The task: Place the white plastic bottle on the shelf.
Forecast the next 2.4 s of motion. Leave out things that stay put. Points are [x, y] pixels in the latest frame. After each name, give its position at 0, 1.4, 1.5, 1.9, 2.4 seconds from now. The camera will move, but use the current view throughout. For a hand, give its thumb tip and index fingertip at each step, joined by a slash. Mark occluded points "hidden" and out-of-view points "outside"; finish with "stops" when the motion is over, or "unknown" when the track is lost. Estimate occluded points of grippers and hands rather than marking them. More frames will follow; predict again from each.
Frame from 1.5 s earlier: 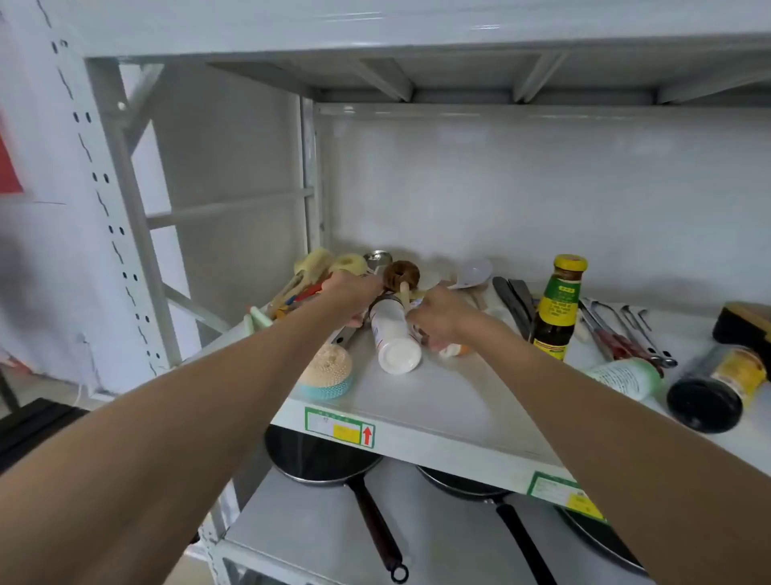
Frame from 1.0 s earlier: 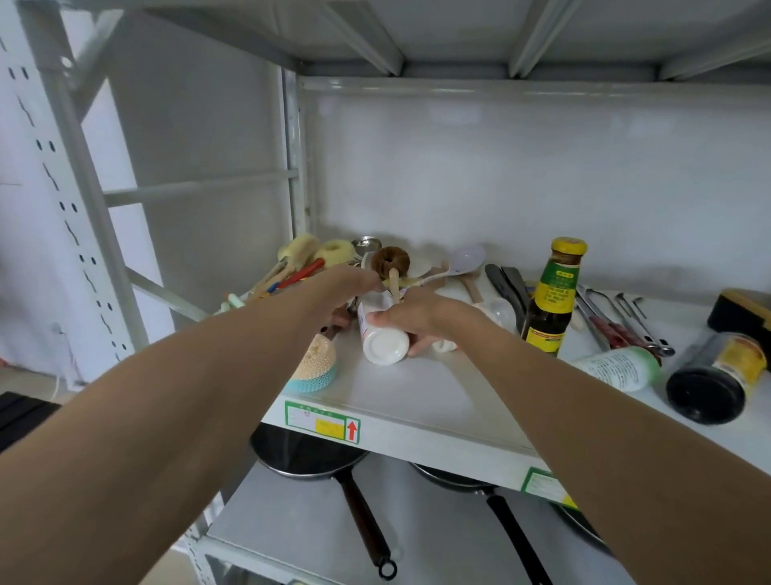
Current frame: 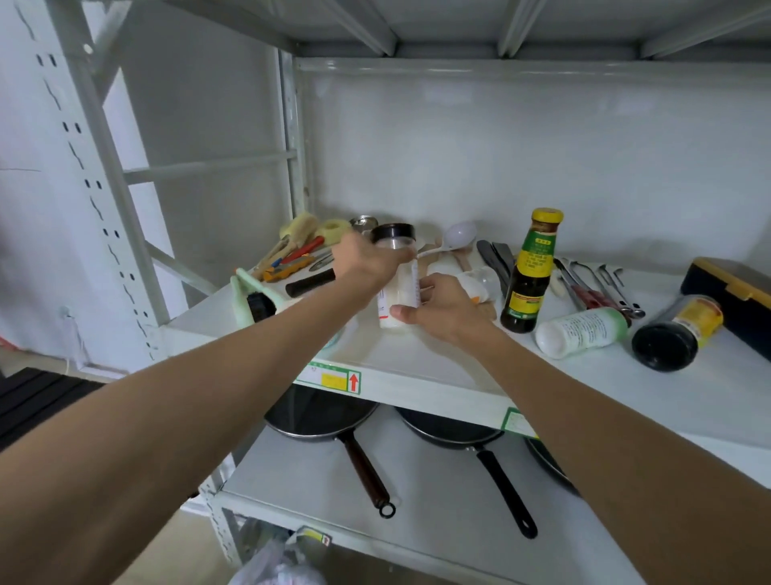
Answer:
white plastic jar with black lid and red-and-white label: [396, 279] [398, 292] [394, 292] stops
right hand: [394, 310]/[409, 294] [395, 312]/[408, 291] [396, 313]/[402, 290] [402, 309]/[402, 284] [388, 326]/[399, 289]

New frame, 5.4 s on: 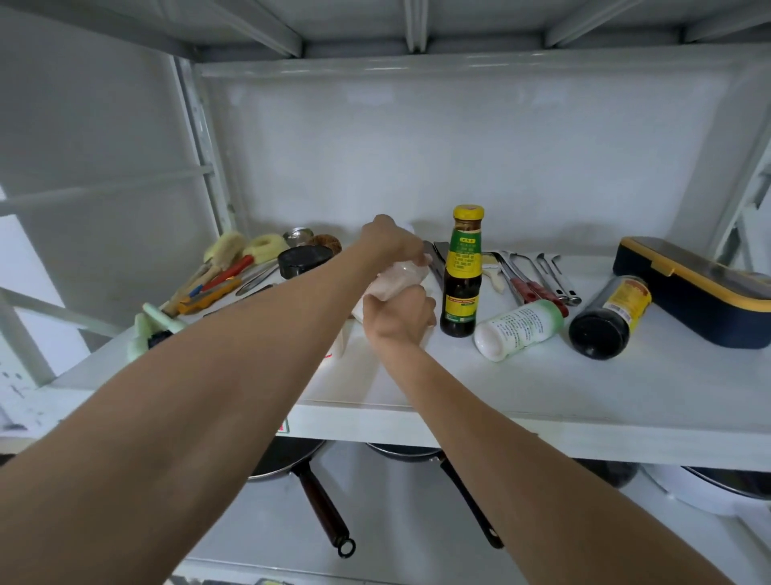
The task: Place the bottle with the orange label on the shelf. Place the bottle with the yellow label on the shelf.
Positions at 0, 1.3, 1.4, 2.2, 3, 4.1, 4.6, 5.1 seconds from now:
small white jar with orange label: [395, 283] [407, 306] [403, 303] [400, 310] [402, 315] stops
oyster sauce bottle with yellow cap and yellow-green label: [463, 271] [463, 271] [463, 271] [463, 271] [463, 271] [457, 275] [459, 283] [460, 287]
left hand: [435, 257]/[395, 242] [408, 251]/[397, 254] [410, 248]/[386, 258] [382, 266]/[383, 269] [409, 268]/[379, 275] [484, 210]/[471, 203] [487, 228]/[472, 214] [497, 218]/[484, 216]
right hand: [370, 302]/[399, 303] [398, 321]/[409, 295] [409, 324]/[409, 297] [402, 327]/[404, 311] [432, 332]/[404, 323] [460, 292]/[465, 261] [478, 295]/[457, 272] [463, 297]/[459, 274]

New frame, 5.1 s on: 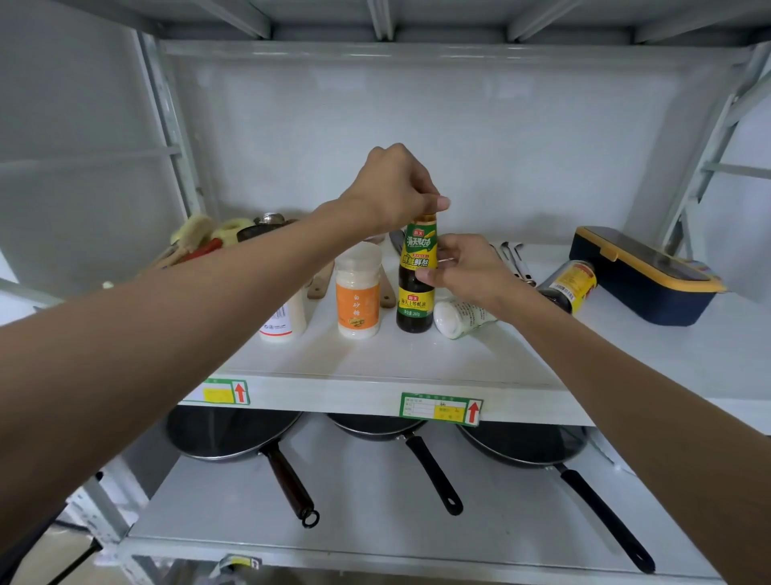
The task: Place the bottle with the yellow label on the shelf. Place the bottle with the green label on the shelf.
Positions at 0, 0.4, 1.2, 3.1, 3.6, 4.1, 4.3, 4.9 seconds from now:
white salt canister with green label: [465, 315] [465, 315] [488, 302] [488, 295] [490, 292] [487, 304] [490, 303] [492, 301]
left hand: [448, 196]/[437, 196] [445, 199]/[432, 201] [487, 332]/[470, 282] unknown
right hand: [418, 273]/[415, 252] [440, 283]/[429, 246] [513, 305]/[481, 281] [481, 284]/[497, 259] [486, 290]/[490, 252] [488, 310]/[475, 259] [497, 307]/[480, 262] [487, 276]/[487, 262]

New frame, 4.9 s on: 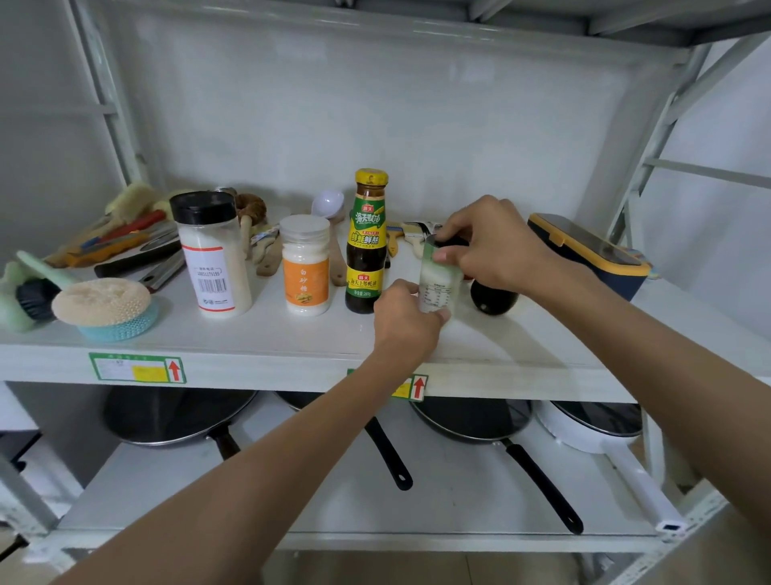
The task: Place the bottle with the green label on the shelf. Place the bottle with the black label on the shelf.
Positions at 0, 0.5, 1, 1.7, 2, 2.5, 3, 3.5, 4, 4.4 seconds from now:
tall dark soy sauce bottle with black cap and red-yellow label: [495, 296] [495, 296] [495, 296] [495, 296] [495, 296] [495, 296] [529, 269] [524, 267] [528, 240] [535, 215]
left hand: [447, 307]/[417, 288] [447, 302]/[430, 285] [447, 302]/[417, 279] [459, 308]/[424, 277] [452, 310]/[432, 289] [455, 309]/[435, 286] [525, 312]/[513, 299] [515, 292]/[480, 263] [531, 281]/[503, 263] [541, 288]/[499, 260]
right hand: [435, 253]/[436, 240] [462, 252]/[447, 249] [450, 247]/[439, 234] [436, 245]/[436, 234] [444, 246]/[436, 232] [439, 253]/[435, 232] [529, 244]/[536, 250] [507, 247]/[529, 263] [512, 215]/[543, 215] [513, 203]/[563, 186]

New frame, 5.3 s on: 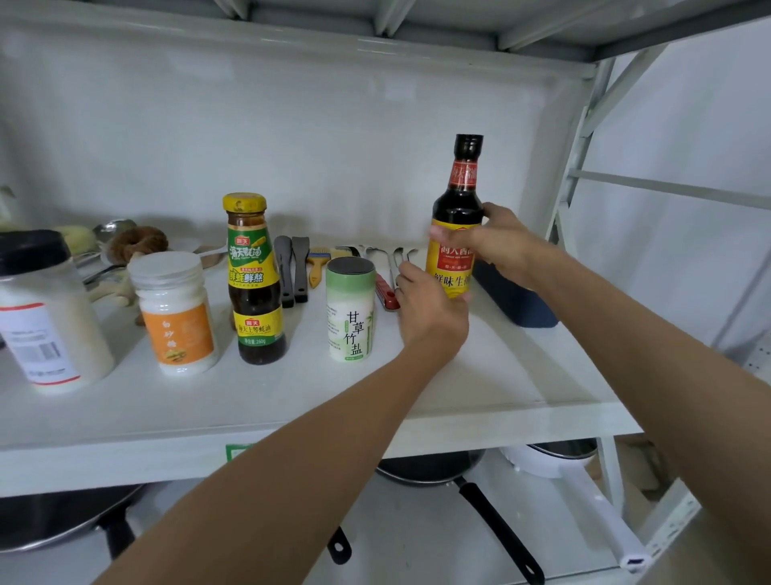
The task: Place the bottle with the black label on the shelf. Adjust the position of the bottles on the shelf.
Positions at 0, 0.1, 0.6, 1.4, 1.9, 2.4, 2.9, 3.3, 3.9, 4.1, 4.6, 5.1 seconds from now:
small white jar with orange label: [176, 315] [176, 315] [176, 315] [176, 315] [176, 315] [176, 315] [176, 315] [176, 315] [165, 314] [168, 313] [163, 321] [72, 351]
oyster sauce bottle with yellow cap and yellow-green label: [254, 280] [254, 280] [254, 280] [254, 280] [254, 280] [254, 280] [254, 280] [254, 280] [251, 281] [283, 278] [328, 280] [321, 270]
white salt canister with green label: [351, 310] [351, 310] [351, 310] [351, 310] [351, 310] [346, 305] [371, 309] [407, 311] [392, 313] stops
left hand: [465, 293]/[418, 271] [458, 295]/[422, 274] [453, 292]/[426, 273] [300, 331]/[308, 300] [129, 405]/[117, 354] [161, 370]/[101, 336] [170, 373]/[114, 341] [171, 368]/[120, 337] [189, 348]/[156, 328] [195, 346]/[172, 333] [189, 346]/[152, 323] [68, 356]/outside
right hand: [429, 237]/[454, 217] [446, 236]/[457, 207] [443, 235]/[460, 202] [439, 314]/[431, 276] [298, 382]/[283, 359] [309, 348]/[370, 312] [351, 333]/[389, 303] [383, 339]/[452, 289] [230, 337]/[259, 299] [264, 334]/[292, 297] [311, 341]/[338, 296] [98, 280]/[76, 254]

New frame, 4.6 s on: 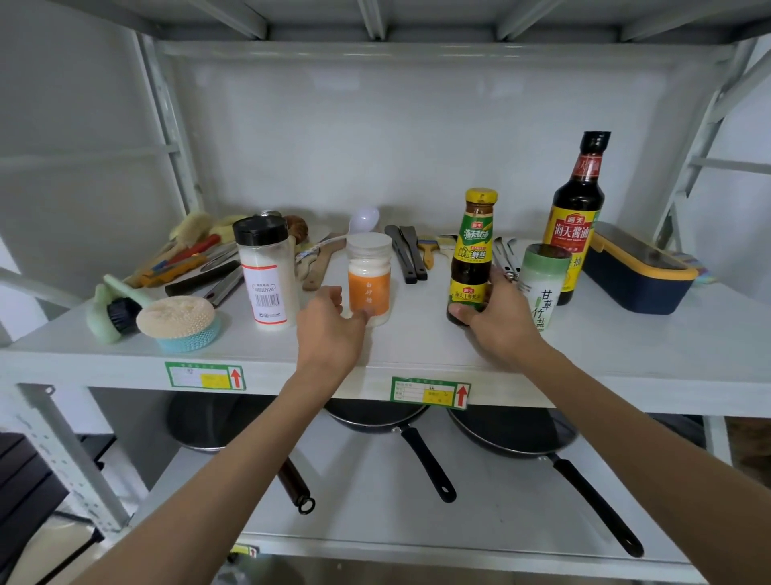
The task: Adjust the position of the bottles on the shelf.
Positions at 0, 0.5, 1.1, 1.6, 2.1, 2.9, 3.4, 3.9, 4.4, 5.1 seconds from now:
white plastic jar with black lid and red-and-white label: [267, 273] [267, 269] [285, 272] [298, 272] [302, 269] [308, 275] stops
small white jar with orange label: [369, 279] [341, 289] [341, 289] [341, 289] [341, 289] [361, 278] [389, 277] [403, 290] stops
oyster sauce bottle with yellow cap and yellow-green label: [472, 257] [471, 248] [471, 248] [471, 248] [471, 248] [471, 248] [471, 248] [471, 248] [474, 257] [488, 260]
left hand: [367, 302]/[336, 285] [290, 303]/[243, 279] [290, 315]/[261, 291] [319, 307]/[299, 286] [325, 307]/[301, 289] [371, 327]/[368, 304] [390, 324]/[392, 306] [400, 230]/[403, 194] [496, 194]/[497, 174] [510, 204]/[503, 175]
right hand: [452, 306]/[472, 273] [348, 246]/[336, 228] [293, 233]/[285, 222] [305, 224]/[291, 216] [306, 227]/[297, 218] [368, 261]/[372, 270] [400, 266]/[408, 258] [468, 304]/[468, 297] [443, 305]/[485, 285] [479, 313]/[497, 311]

